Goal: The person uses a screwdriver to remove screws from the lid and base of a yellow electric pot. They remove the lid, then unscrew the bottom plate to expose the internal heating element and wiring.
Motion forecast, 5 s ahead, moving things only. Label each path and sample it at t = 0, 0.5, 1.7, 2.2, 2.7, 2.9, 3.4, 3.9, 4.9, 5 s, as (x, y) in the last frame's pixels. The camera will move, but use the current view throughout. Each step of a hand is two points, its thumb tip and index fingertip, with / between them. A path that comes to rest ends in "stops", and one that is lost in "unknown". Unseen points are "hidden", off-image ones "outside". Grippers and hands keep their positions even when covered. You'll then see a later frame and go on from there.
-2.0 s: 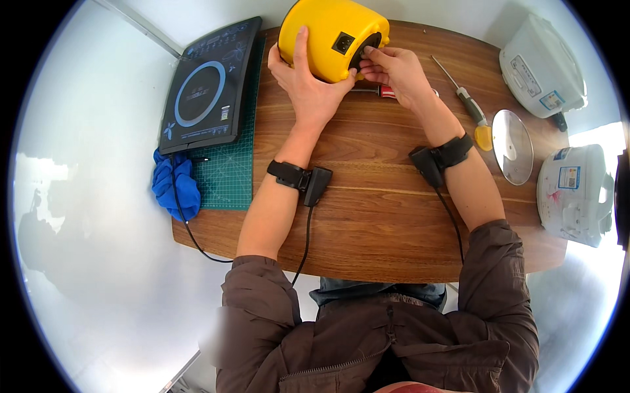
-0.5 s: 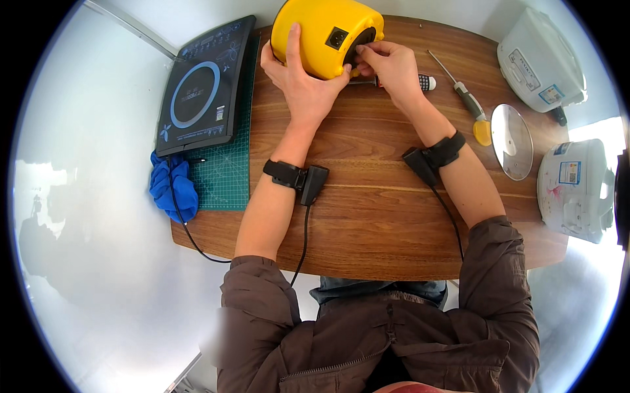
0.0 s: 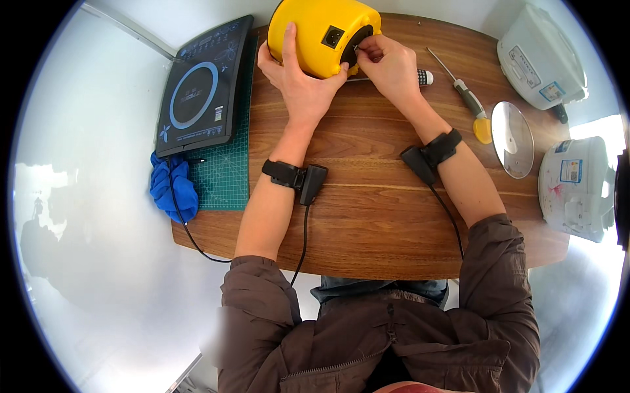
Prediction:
yellow electric pot housing: (323, 34) (318, 34) (318, 32) (319, 32) (319, 33) (319, 33) (320, 34) (338, 36) (339, 24) (339, 21)
round black base plate: (355, 45) (352, 45) (351, 45) (351, 45) (351, 45) (351, 45) (348, 44) (339, 38) (323, 50) (323, 51)
small metal screw: (355, 47) (358, 48) (426, 48) (468, 58) (468, 72) (464, 73) (469, 77) (476, 85) stops
right hand: (359, 53)/(362, 46) (362, 54)/(366, 47) (430, 48)/(432, 48) (475, 63)/(475, 61) (484, 69)/(475, 61) (476, 72)/(465, 67) (419, 30)/(421, 15) (377, 41)/(381, 17) (355, 62)/outside (355, 62)/outside

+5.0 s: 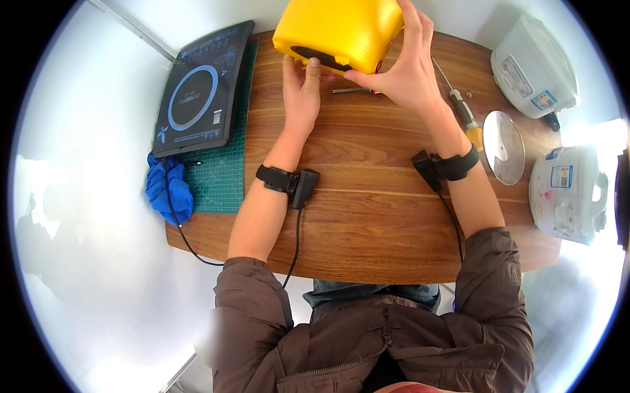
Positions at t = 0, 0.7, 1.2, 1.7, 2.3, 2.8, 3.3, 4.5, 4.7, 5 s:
yellow electric pot housing: (338, 30) (322, 49) (320, 47) (318, 49) (322, 50) (330, 52) (332, 51) (351, 64) (351, 63) (332, 54)
black inner pot: hidden (327, 16) (347, 30) (347, 31) (354, 28) (355, 27) (365, 24) stops
left hand: (311, 57)/(304, 44) (266, 60)/(317, 38) (278, 58)/(314, 41) (277, 59)/(313, 41) (279, 57)/(318, 42) (287, 56)/(327, 42) (295, 57)/(328, 43) (329, 54)/(302, 53) (330, 55)/(304, 52) (337, 59)/(284, 45)
right hand: (351, 71)/outside (346, 71)/(340, 39) (337, 77)/(341, 66) (338, 71)/(343, 63) (345, 67)/(353, 66) (355, 58)/(362, 56) (360, 53)/(367, 52) stops

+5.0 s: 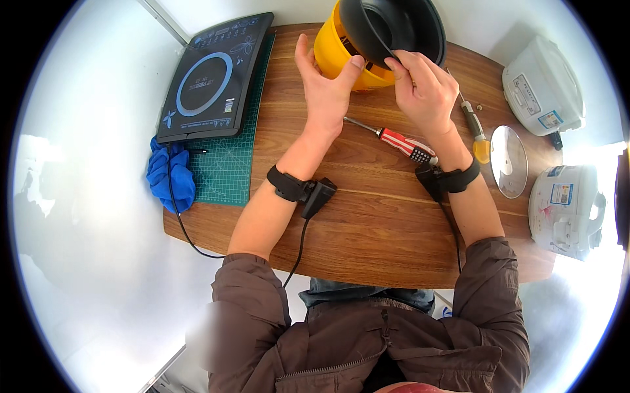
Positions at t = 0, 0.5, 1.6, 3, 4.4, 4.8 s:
yellow electric pot housing: (354, 54) (341, 44) (367, 64) (387, 50) (365, 52) (366, 50)
black inner pot: (393, 29) (384, 31) (371, 37) (420, 21) (397, 11) (402, 7)
left hand: (360, 60)/(306, 40) (363, 65)/(294, 36) (330, 53)/(310, 48) (373, 76)/(335, 39) (286, 60)/(346, 44) (291, 61)/(340, 44)
right hand: (389, 58)/(396, 58) (381, 66)/(388, 63) (387, 74)/(375, 62) (429, 34)/(432, 35) (426, 36)/(426, 33) (437, 35)/(429, 32)

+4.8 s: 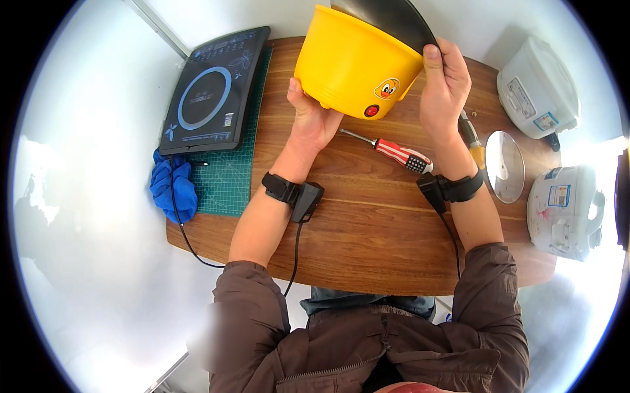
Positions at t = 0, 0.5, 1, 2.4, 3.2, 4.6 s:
yellow electric pot housing: (358, 63) (398, 49) (402, 41) (405, 46) (405, 56) (391, 69)
black inner pot: (392, 19) (469, 20) hidden hidden hidden hidden
round black base plate: hidden (366, 62) (399, 39) (405, 42) (403, 56) (383, 78)
left hand: (286, 76)/(334, 57) (315, 64)/(330, 42) (384, 98)/(329, 35) (391, 100)/(332, 41) (400, 108)/(370, 56) (396, 117)/(381, 82)
right hand: (427, 45)/(419, 42) (475, 44)/(463, 39) (464, 51)/(455, 42) (457, 55)/(443, 42) (467, 54)/(447, 44) (457, 49)/(439, 51)

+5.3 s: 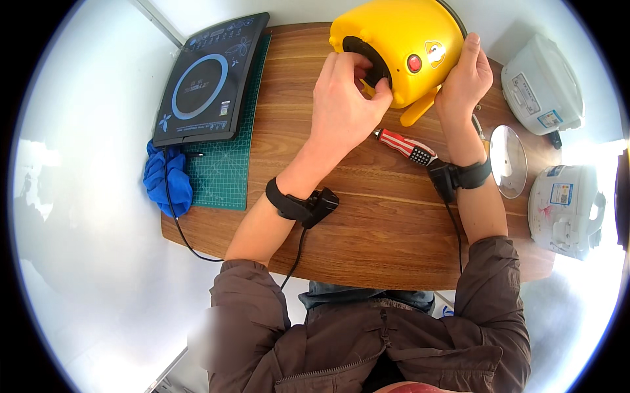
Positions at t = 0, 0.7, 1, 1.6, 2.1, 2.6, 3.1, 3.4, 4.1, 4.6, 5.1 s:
yellow electric pot housing: (400, 51) (393, 59) (386, 63) (386, 68) (394, 64) (403, 53) (413, 49) (413, 52) (408, 55) stops
black inner pot: (455, 18) hidden hidden hidden (389, 68) (403, 49) (415, 44) (412, 45) stops
round black base plate: (369, 63) (379, 69) (383, 75) (381, 87) (371, 190) stops
left hand: (381, 82)/(368, 70) (383, 82)/(377, 56) (371, 74)/(374, 54) (361, 68)/(367, 64) (367, 78)/(372, 72) (379, 78)/(375, 73) (354, 49)/(340, 29) (365, 60)/(356, 27) (384, 75)/(350, 26) (382, 81)/(348, 25) (362, 70)/(350, 31)
right hand: (474, 37)/(452, 50) (460, 40)/(440, 43) (450, 40)/(431, 42) (446, 41)/(428, 45) (456, 42)/(438, 44) (473, 45)/(457, 43) (468, 42)/(454, 35) (466, 40)/(449, 31) (459, 35)/(445, 24) (465, 40)/(451, 29) (465, 39)/(450, 28)

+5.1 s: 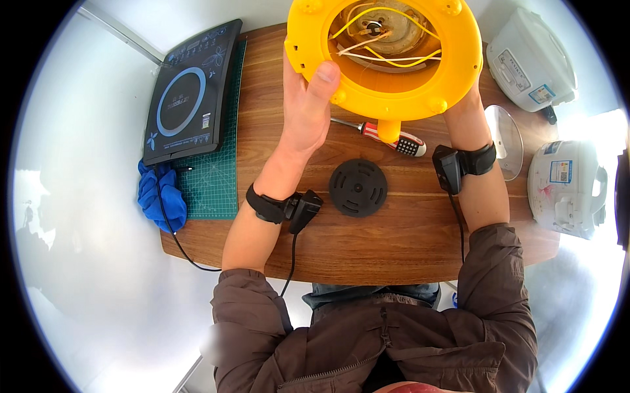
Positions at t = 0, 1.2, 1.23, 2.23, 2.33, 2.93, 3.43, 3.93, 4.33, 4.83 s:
yellow electric pot housing: (384, 48) (392, 41) (392, 41) (399, 47) (396, 50) (341, 64) (328, 61) (330, 65) (324, 61) (325, 59)
black inner pot: (385, 29) (388, 23) (388, 23) (398, 28) (395, 33) (342, 58) (328, 59) (333, 62) (326, 59) (331, 56)
left hand: (330, 66)/(317, 27) (316, 66)/(328, 31) (316, 65)/(328, 31) (274, 46)/(296, 21) (286, 46)/(306, 27) (273, 60)/(288, 46) (247, 58)/(265, 47) (251, 56)/(270, 45) (247, 58)/(264, 46) (244, 56)/(259, 44)
right hand: (443, 20)/(426, 11) (444, 22)/(426, 13) (444, 22)/(426, 14) (430, 30)/(409, 24) (430, 31)/(409, 25) (395, 39)/(375, 38) (403, 18)/(402, 12) (357, 90)/(354, 85) (360, 77)/(350, 63) (363, 52)/(360, 45)

